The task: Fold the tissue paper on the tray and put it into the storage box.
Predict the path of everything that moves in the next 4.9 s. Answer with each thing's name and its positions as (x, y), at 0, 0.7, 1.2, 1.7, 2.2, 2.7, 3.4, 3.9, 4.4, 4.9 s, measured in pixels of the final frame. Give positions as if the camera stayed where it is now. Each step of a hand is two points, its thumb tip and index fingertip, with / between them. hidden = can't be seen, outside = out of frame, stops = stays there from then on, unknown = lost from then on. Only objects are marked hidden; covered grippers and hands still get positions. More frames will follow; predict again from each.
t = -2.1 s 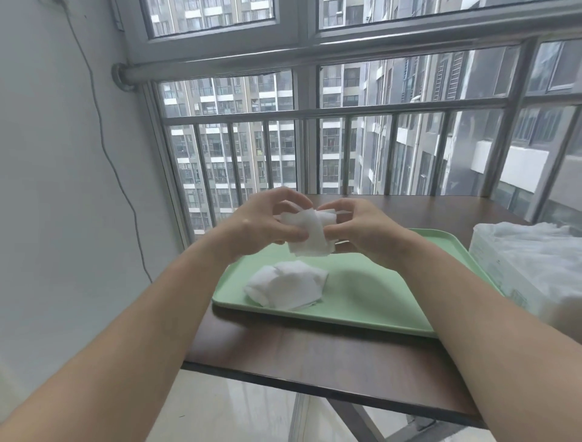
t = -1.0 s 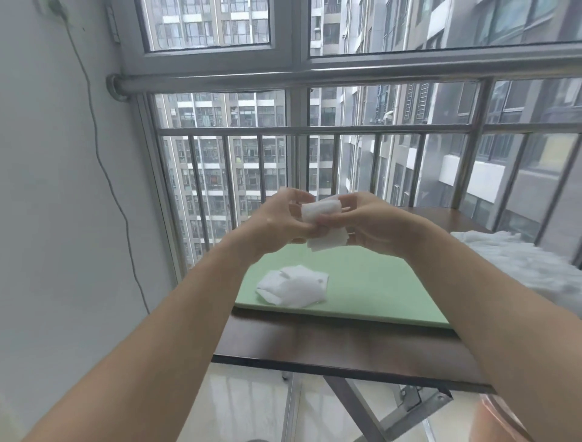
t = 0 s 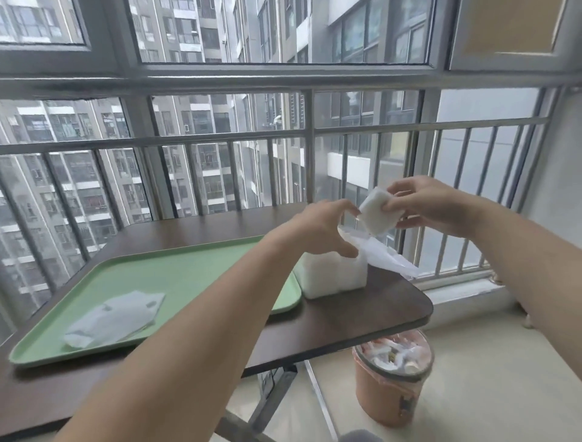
stack of white tissue pads: (379, 211) (359, 227) (351, 249) (349, 264) (353, 268) hidden hidden hidden hidden hidden
white tissue pads: (118, 316) (118, 316) (118, 316) (118, 316) (118, 316) (120, 314) (123, 311) (151, 259) (140, 254) (132, 253)
white tissue pad: hidden hidden hidden hidden hidden hidden hidden hidden (179, 264) (189, 245)
left hand: (357, 255)/(357, 213) (347, 266)/(329, 224) (338, 249)/(326, 223) (340, 252)/(322, 234) (348, 259)/(330, 246) (287, 245)/(276, 227) (130, 314)/(143, 279) (159, 260)/(166, 242) (145, 259)/(145, 240) (137, 253)/(134, 234)
right hand: (381, 212)/(377, 206) (365, 232)/(357, 220) (361, 247)/(350, 241) (360, 245)/(357, 261) (351, 259)/(342, 260) (282, 240)/(277, 244) (123, 316)/(153, 295) (170, 273)/(171, 264) (185, 270)/(175, 273) (197, 241)/(193, 240)

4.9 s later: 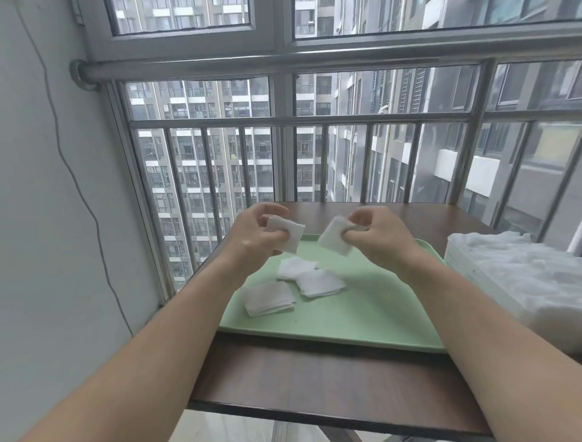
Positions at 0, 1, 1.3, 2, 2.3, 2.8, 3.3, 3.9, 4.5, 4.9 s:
white tissue pads: (286, 233) (313, 230) (304, 234) (285, 227) (299, 228) (313, 230) (268, 221) (264, 220) (293, 228) (293, 232)
white tissue pad: (337, 235) (317, 229) hidden hidden hidden hidden hidden hidden hidden hidden
white tissue pad: (320, 283) (320, 283) (320, 283) (322, 236) (312, 232) (313, 229) hidden hidden hidden hidden
white tissue pad: (296, 268) (296, 268) (296, 268) (296, 268) (296, 268) (296, 268) (293, 270) (293, 260) (297, 227) (295, 232)
left hand: (287, 234)/(287, 213) (303, 224)/(315, 223) (313, 232)/(309, 224) (288, 219)/(282, 216) (302, 232)/(306, 221) (304, 203)/(319, 219) (268, 218)/(265, 208) (261, 217)/(259, 209) (294, 221)/(293, 217) (293, 206)/(303, 217)
right hand: (347, 232)/(342, 230) (313, 237)/(330, 229) (314, 249)/(330, 237) (323, 253)/(322, 235) (322, 233)/(312, 228) (320, 230)/(322, 237) (302, 264)/(308, 258) (306, 259)/(307, 242) (309, 227)/(306, 221) (310, 230)/(304, 225)

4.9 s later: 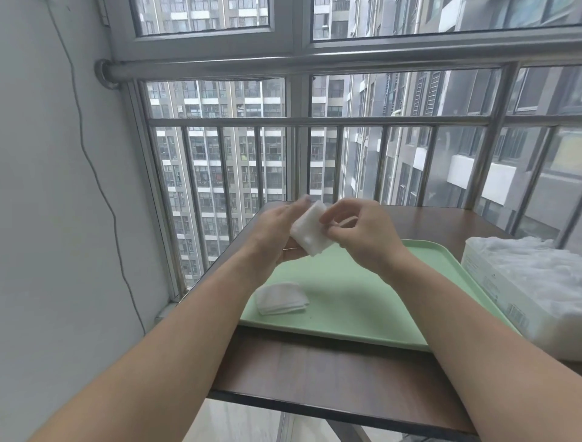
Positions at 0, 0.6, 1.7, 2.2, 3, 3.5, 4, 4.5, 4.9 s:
white tissue pads: (312, 229) (292, 218) (321, 221) (371, 219) outside outside outside outside outside
white tissue pad: (281, 298) (276, 299) (322, 221) hidden hidden hidden hidden hidden hidden
left hand: (310, 204)/(320, 215) (281, 218)/(277, 207) (315, 222)/(329, 212) (350, 187)/(368, 204) outside outside outside/(579, 260) outside/(575, 278) outside
right hand: (327, 228)/(321, 223) (284, 305)/(288, 290) (327, 218)/(334, 186) (378, 217)/(375, 185) outside outside outside outside outside

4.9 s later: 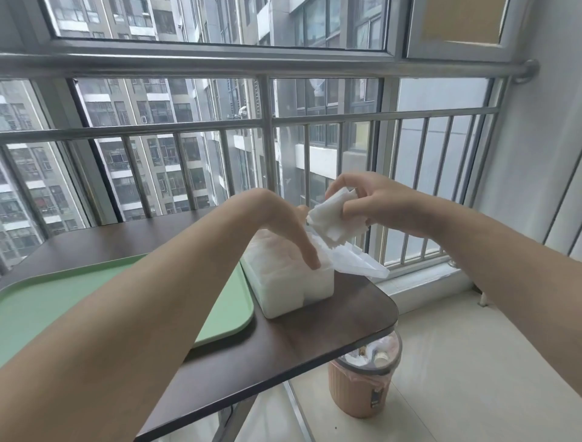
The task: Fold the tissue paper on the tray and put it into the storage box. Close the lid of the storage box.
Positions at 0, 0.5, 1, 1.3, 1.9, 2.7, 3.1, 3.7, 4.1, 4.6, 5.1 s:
white tissue pads: (336, 217) (330, 235) (318, 260) (314, 276) hidden hidden hidden hidden hidden hidden hidden
clear plastic storage box with lid: (288, 277) (288, 277) (288, 277) (288, 277) (290, 290) (295, 273) (264, 239) (81, 304) (87, 317) stops
left hand: (324, 275)/(315, 235) (321, 280)/(311, 243) (304, 261)/(293, 251) (306, 264)/(295, 251) (311, 264)/(301, 242) (276, 215)/(270, 233) (238, 189)/(231, 211) (20, 295)/(22, 306) (69, 283)/(89, 248) (84, 292)/(114, 274) (17, 280)/(27, 303)
right hand: (339, 215)/(325, 204) (337, 241)/(316, 231) (315, 263)/(298, 258) (319, 258)/(294, 265) (300, 277)/(305, 259) (326, 264)/(350, 248) (307, 223)/(319, 206) (156, 253)/(156, 242) (110, 278)/(99, 246) (104, 300)/(88, 280) (182, 239)/(191, 256)

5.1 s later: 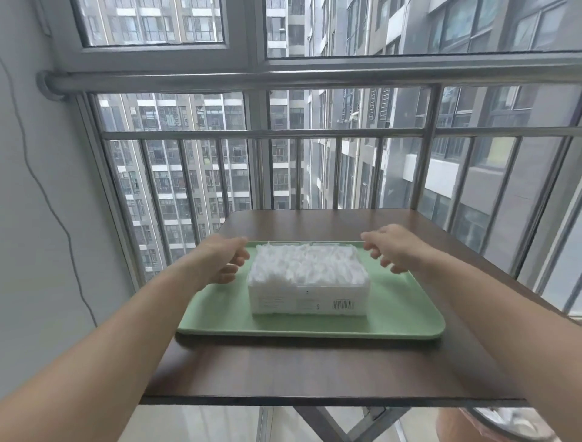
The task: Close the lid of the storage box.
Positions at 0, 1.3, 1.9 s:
clear plastic storage box with lid: (308, 281) (310, 285) (303, 263)
left hand: (246, 242)/(248, 261) (263, 298)/(271, 253) (275, 286)/(265, 232)
right hand: (364, 236)/(367, 253) (345, 300)/(344, 245) (325, 277)/(339, 229)

